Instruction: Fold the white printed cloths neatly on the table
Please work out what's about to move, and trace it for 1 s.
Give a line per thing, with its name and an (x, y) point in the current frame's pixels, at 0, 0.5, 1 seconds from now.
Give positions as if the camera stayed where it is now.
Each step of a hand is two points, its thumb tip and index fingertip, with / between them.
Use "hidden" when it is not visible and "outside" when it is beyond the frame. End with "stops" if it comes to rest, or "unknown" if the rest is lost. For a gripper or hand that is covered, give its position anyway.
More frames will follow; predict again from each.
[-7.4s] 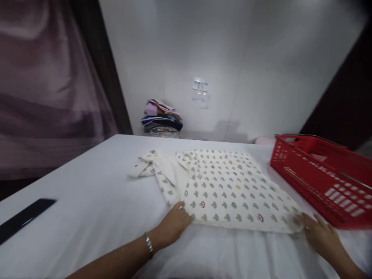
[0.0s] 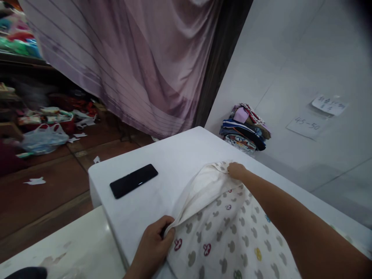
white mushroom-print cloth: (262, 236) (241, 215) (230, 209)
left hand: (175, 228)/(177, 232) (169, 220)/(167, 221) (166, 215)/(162, 212)
right hand: (230, 173)/(229, 172) (224, 133)/(223, 133) (208, 155)/(209, 149)

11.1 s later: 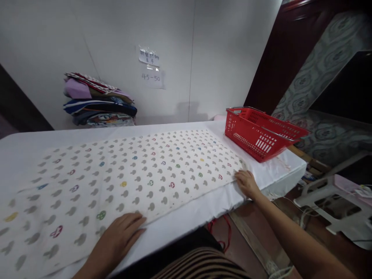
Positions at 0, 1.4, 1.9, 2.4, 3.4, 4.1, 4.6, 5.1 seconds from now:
white mushroom-print cloth: (137, 174) (143, 177) (142, 177) (142, 177) (161, 171) (153, 178) (147, 174) (150, 171)
left hand: (143, 232)/(146, 220) (144, 214)/(153, 212) (154, 222)/(156, 218) (153, 222)/(156, 224) (158, 225)/(158, 225) (139, 234)/(138, 232) (119, 249)/(118, 250) (108, 249)/(110, 245)
right hand: (238, 179)/(233, 177) (212, 185)/(209, 189) (212, 191)/(209, 192) (215, 191)/(211, 193) (195, 200)/(186, 200) (174, 212)/(156, 218) (161, 220)/(143, 228) (153, 224)/(135, 233)

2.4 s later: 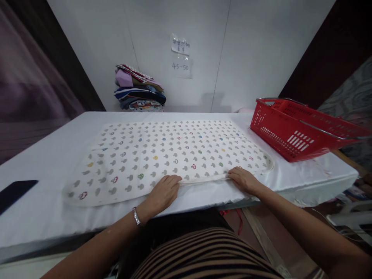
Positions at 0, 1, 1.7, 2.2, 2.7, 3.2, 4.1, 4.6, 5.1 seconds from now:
white mushroom-print cloth: (170, 153) (186, 151) (181, 155) (177, 151) stops
left hand: (177, 188)/(179, 191) (180, 193)/(180, 193) (165, 196)/(165, 195) (151, 202)/(151, 202) (144, 200)/(145, 197) (120, 201)/(122, 202) (95, 209)/(101, 205) (74, 212)/(86, 208) (68, 220)/(80, 214)
right hand: (232, 178)/(228, 179) (212, 182)/(204, 180) (193, 188)/(178, 188) (181, 192)/(167, 194) (174, 193)/(160, 196) (168, 194)/(148, 196) (141, 197)/(118, 199) (136, 199)/(115, 203) (133, 205)/(108, 207)

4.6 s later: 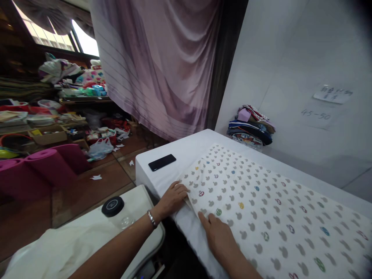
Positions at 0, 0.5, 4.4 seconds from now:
white mushroom-print cloth: (278, 213) (277, 212) (259, 212)
left hand: (183, 195)/(187, 198) (177, 196)/(182, 198) (219, 178)/(223, 175)
right hand: (214, 228)/(200, 212) (208, 230)/(195, 212) outside

